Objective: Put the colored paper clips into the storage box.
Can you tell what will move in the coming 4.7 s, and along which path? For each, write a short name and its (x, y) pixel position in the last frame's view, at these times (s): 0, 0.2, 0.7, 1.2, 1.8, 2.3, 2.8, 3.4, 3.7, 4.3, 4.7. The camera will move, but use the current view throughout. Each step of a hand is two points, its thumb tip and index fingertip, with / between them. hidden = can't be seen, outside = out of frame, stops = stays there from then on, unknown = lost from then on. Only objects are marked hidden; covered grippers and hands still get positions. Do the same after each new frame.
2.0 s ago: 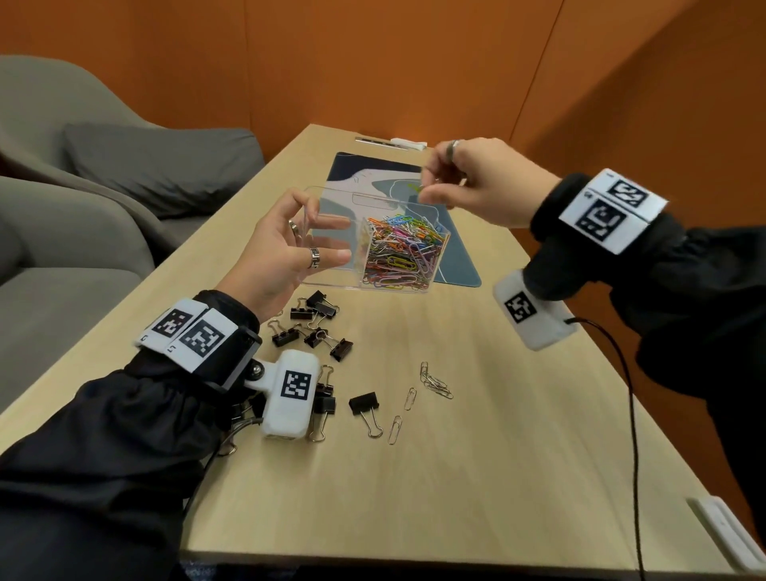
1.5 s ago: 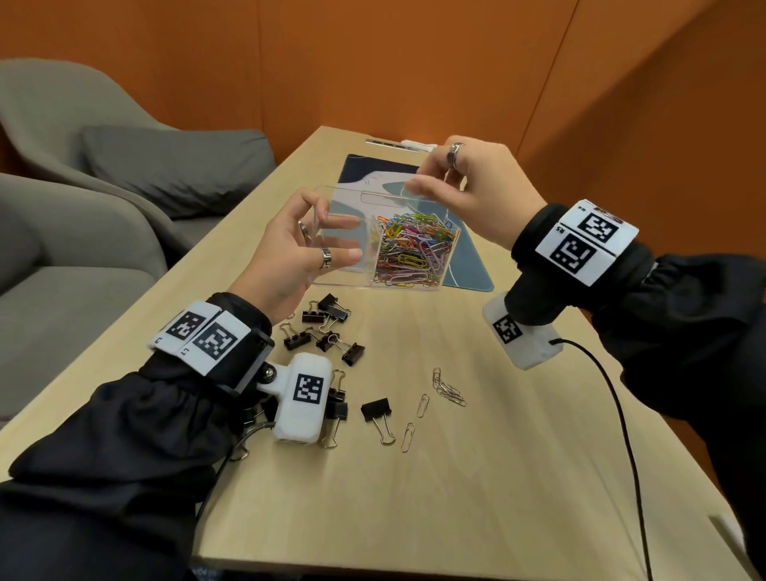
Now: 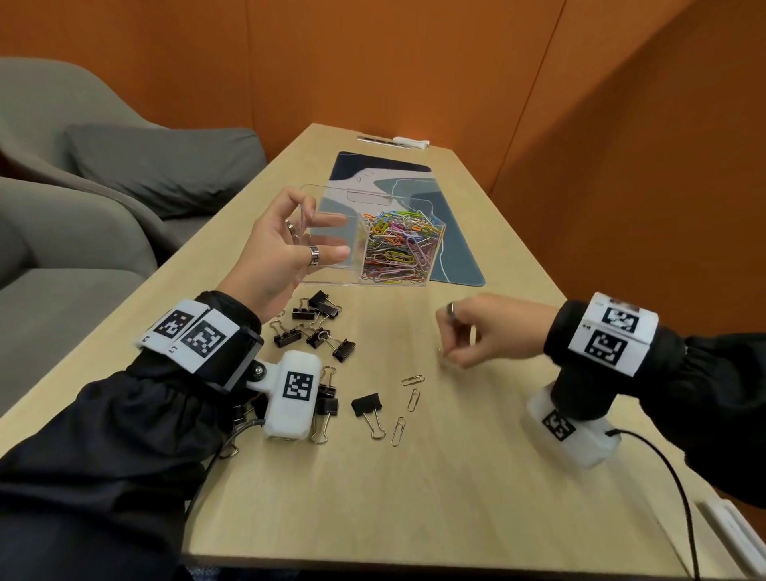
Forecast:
small bunch of paper clips: (445, 361) (446, 236) hidden hidden hidden hidden hidden hidden hidden hidden hidden
pale paper clip: (414, 400) (414, 400) (414, 400) (414, 400) (405, 416) hidden hidden hidden hidden hidden hidden
pale paper clip: (399, 431) (399, 431) (399, 431) (399, 431) (399, 431) (399, 431) (392, 432) (392, 200) hidden hidden hidden
left hand: (343, 253)/(312, 221) (345, 255)/(315, 222) (341, 252)/(310, 220) (342, 252)/(309, 220) (341, 254)/(310, 220) (341, 252)/(310, 218) (343, 251)/(310, 219) (346, 256)/(314, 222) (348, 256)/(316, 223) (346, 254)/(317, 220) (342, 263)/(322, 205)
right hand: (448, 359)/(453, 356) (450, 240)/(454, 238) (414, 201)/(417, 190) (410, 397)/(408, 383) (409, 416)/(404, 404) (399, 417)/(402, 404) (391, 432)/(399, 422) (384, 193)/(395, 193) (383, 209)/(387, 209) (356, 187)/(352, 195) (366, 211)/(332, 212)

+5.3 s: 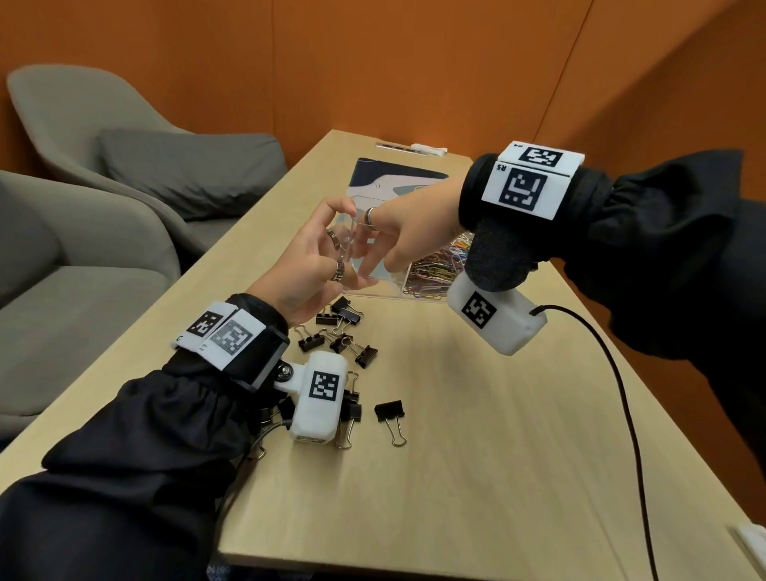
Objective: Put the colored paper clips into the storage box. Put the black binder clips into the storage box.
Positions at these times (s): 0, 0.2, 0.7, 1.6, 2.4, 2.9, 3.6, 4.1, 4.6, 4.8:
clear plastic storage box: (409, 259) (410, 258) (412, 257) (413, 249) (419, 236) (446, 232) (461, 244) (452, 255) (450, 262) (447, 263)
black binder clip: hidden hidden hidden hidden hidden (309, 277) (320, 296) (327, 309) stops
black binder clip: hidden hidden hidden hidden hidden (326, 307) (326, 307) (328, 317) (329, 327) (327, 325)
left hand: (348, 288)/(360, 220) (348, 289)/(363, 220) (346, 288)/(364, 222) (356, 285)/(355, 216) (364, 272)/(355, 196) (352, 210)/(353, 178) (341, 313)/(330, 294) (329, 355)/(328, 310) (323, 343)/(328, 319) (323, 339)/(327, 325)
right hand: (378, 262)/(360, 255) (369, 266)/(357, 258) (377, 271)/(363, 275) (407, 211)/(417, 205) (478, 236)/(489, 186) (489, 242)/(475, 223) (492, 255)/(493, 240) (481, 262)/(485, 247) (490, 266)/(482, 250) (484, 269)/(479, 251)

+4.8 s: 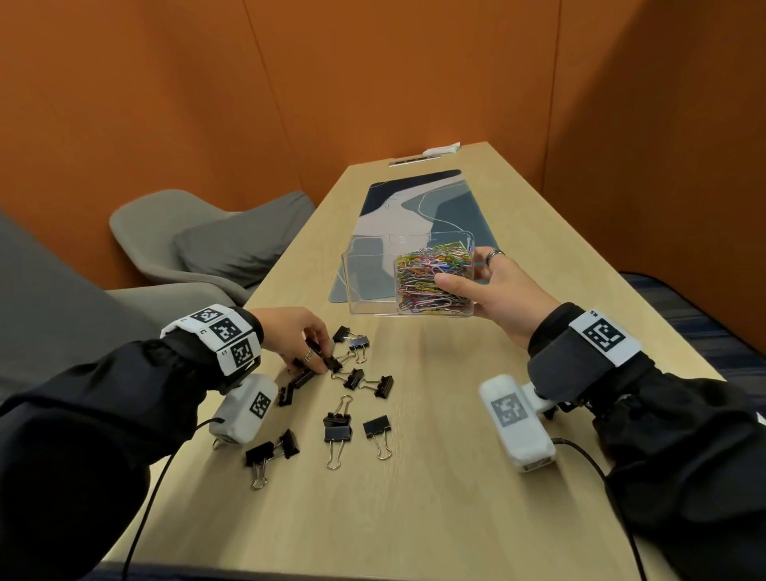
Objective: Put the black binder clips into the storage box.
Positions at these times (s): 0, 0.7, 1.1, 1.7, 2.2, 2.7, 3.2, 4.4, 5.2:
clear plastic storage box: (409, 274) (406, 286) (400, 292) (402, 288) (401, 288) (425, 277) stops
black binder clip: (312, 347) (291, 311) (329, 221) (357, 244) (354, 282) (397, 287) stops
black binder clip: (299, 362) (286, 329) (329, 242) (366, 268) (374, 309) (397, 295) (400, 292) (395, 298) (394, 296)
black binder clip: (341, 334) (341, 334) (341, 334) (341, 334) (341, 334) (341, 334) (342, 337) (340, 331) (305, 284)
black binder clip: (333, 364) (333, 364) (333, 364) (333, 364) (333, 364) (333, 364) (339, 350) hidden (303, 296)
left hand: (327, 370)/(329, 356) (306, 325)/(312, 316) (347, 239)/(348, 221) (385, 260)/(376, 244) (373, 262)/(370, 255) (344, 321)/(327, 320) (349, 364)/(354, 331) (339, 339)/(343, 326) (322, 269)/(309, 284)
right hand: (430, 274)/(450, 251) (429, 286)/(444, 265) (425, 290)/(438, 268) (426, 287)/(438, 269) (426, 287)/(441, 263) (442, 277)/(462, 261) (445, 274)/(466, 257) (439, 280)/(460, 262) (443, 279)/(460, 263)

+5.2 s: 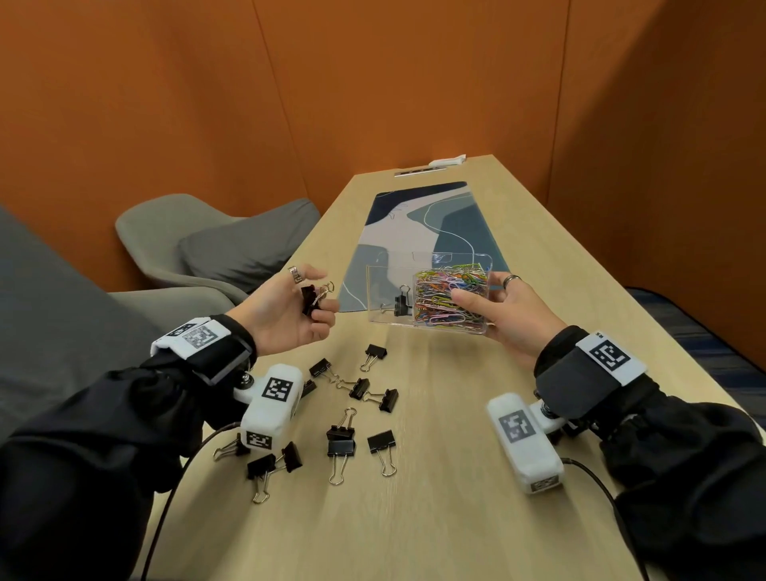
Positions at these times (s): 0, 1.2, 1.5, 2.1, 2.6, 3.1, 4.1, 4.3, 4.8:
clear plastic storage box: (429, 291) (431, 290) (430, 290) (426, 293) (424, 295) (410, 304) (409, 309) stops
black binder clip: (402, 303) (403, 300) (402, 300) (400, 304) (399, 307) (385, 320) hidden hidden hidden
black binder clip: (402, 310) (403, 308) (402, 309) (400, 312) (399, 314) (386, 328) hidden hidden hidden
black binder clip: (311, 295) (328, 320) (332, 326) hidden hidden hidden hidden hidden hidden
black binder clip: (309, 307) (320, 329) (323, 334) hidden hidden hidden hidden hidden hidden
black binder clip: (376, 353) (370, 356) (341, 324) hidden hidden hidden hidden hidden hidden
black binder clip: (320, 368) (320, 368) (320, 368) (319, 367) (325, 343) (374, 271) hidden hidden hidden
left hand: (329, 280)/(315, 294) (379, 363)/(358, 362) (346, 314)/(355, 323) (329, 363)/(316, 356) (322, 346)/(317, 342) (374, 272)/(364, 268) (377, 280)/(386, 266) (375, 285)/(388, 275) (367, 278)/(392, 270)
right hand: (450, 293)/(467, 277) (449, 289)/(469, 273) (449, 290)/(469, 273) (448, 294)/(467, 275) (446, 297)/(465, 277) (436, 305)/(449, 282) (430, 308)/(448, 282) stops

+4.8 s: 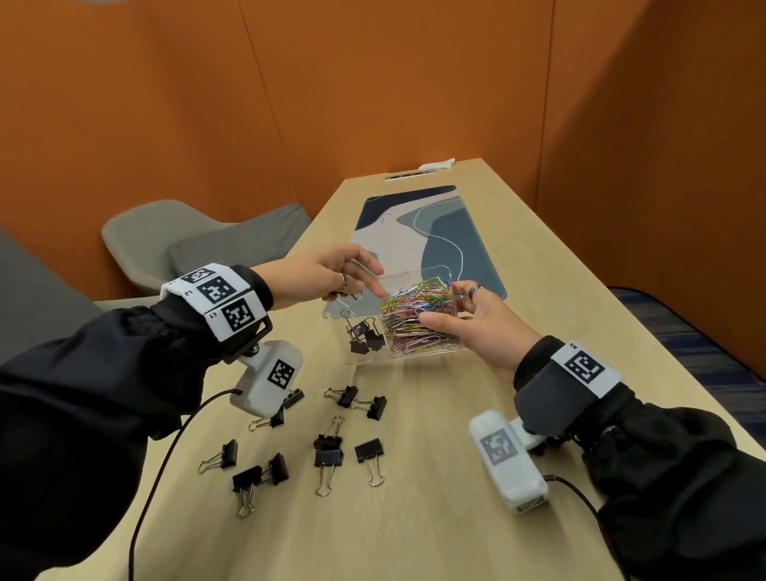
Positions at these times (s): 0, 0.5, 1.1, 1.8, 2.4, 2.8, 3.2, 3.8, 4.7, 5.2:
black binder clip: (227, 455) (227, 455) (227, 455) (227, 455) (227, 455) (224, 458) (220, 460) (220, 444) (259, 343) hidden
left hand: (354, 284)/(380, 276) (364, 290)/(371, 261) (377, 299)/(370, 289) (370, 261)/(356, 274) (265, 423)/(270, 392) (242, 474)/(256, 430) (235, 471)/(259, 429) (236, 449)/(270, 415) (261, 337)/(294, 309) (272, 445)/(272, 418)

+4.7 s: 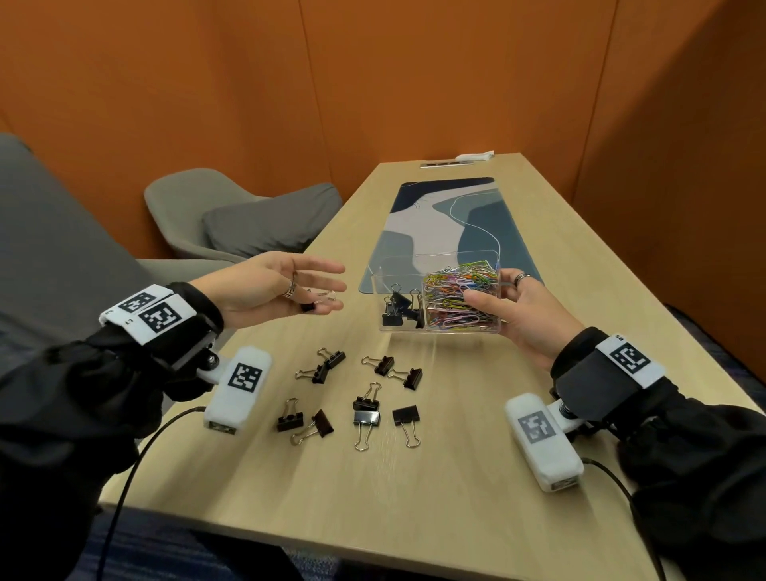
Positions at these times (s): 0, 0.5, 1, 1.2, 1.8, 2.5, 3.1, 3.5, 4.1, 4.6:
black binder clip: (291, 420) (291, 420) (302, 412) (328, 391) (358, 433) (354, 353) (337, 305) hidden hidden hidden
black binder clip: (318, 375) (318, 375) (318, 375) (318, 375) (318, 375) (318, 375) (318, 375) (318, 375) (321, 373) (327, 330)
left hand: (310, 300)/(343, 276) (315, 400)/(313, 377) (294, 433)/(302, 403) (312, 385)/(311, 380) (362, 422)/(363, 390) (362, 370)/(351, 354) (352, 300)/(346, 301) (349, 318)/(343, 331) (340, 374)/(317, 362) (345, 333)/(339, 329)

